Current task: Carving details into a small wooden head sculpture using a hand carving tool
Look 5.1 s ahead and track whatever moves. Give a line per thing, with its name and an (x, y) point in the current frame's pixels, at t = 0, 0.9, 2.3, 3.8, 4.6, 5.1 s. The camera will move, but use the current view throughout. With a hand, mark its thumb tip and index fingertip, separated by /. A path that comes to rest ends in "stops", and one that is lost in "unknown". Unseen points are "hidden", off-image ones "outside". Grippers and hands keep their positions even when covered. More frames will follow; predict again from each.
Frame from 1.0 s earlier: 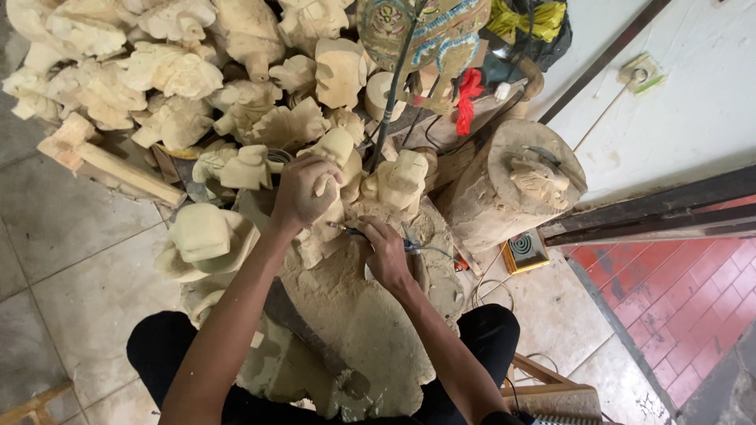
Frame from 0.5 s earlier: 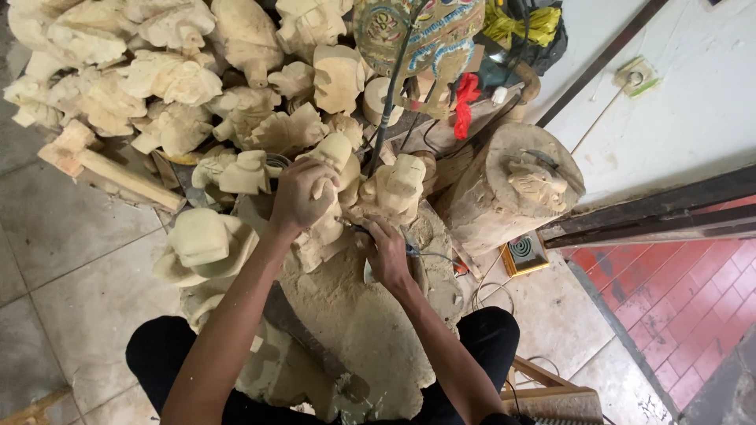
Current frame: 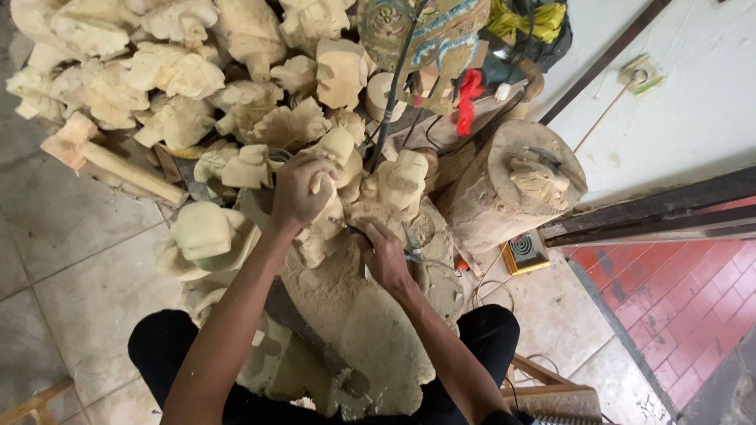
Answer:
right hand: (354, 232)/(351, 221) (349, 244)/(348, 238) (349, 229)/(349, 226) (356, 221)/(363, 227) (355, 227)/(356, 223) (353, 233)/(353, 227)

